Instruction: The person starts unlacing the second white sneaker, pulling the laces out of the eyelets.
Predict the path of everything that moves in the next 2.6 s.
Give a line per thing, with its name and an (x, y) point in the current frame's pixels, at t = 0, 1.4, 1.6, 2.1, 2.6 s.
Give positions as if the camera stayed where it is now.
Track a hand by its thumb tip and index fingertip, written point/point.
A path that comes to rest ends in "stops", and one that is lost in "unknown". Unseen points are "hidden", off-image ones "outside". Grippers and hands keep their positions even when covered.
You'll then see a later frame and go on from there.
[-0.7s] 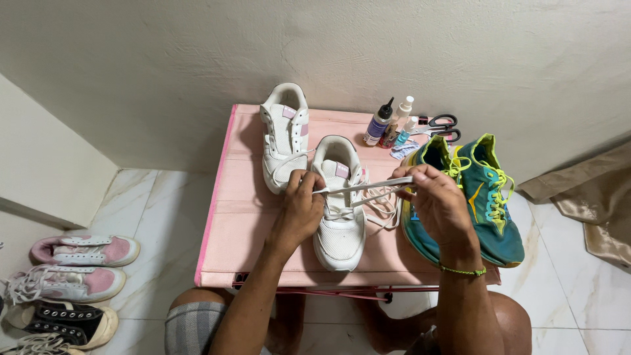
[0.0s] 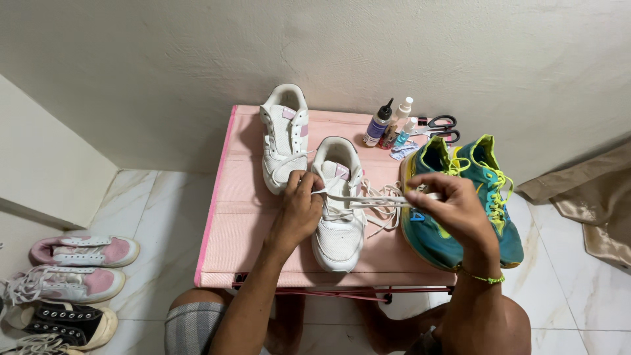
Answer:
white shoelace: (363, 200) (348, 204) (337, 201) (330, 200) (340, 203)
left hand: (313, 197)/(319, 190) (333, 196)/(329, 190) (313, 188)/(327, 186) (322, 201)/(331, 183) (340, 207)/(338, 171)
right hand: (411, 197)/(411, 184) (381, 184)/(386, 166) (356, 196)/(350, 185) (336, 203)/(343, 206) (345, 204)/(340, 200)

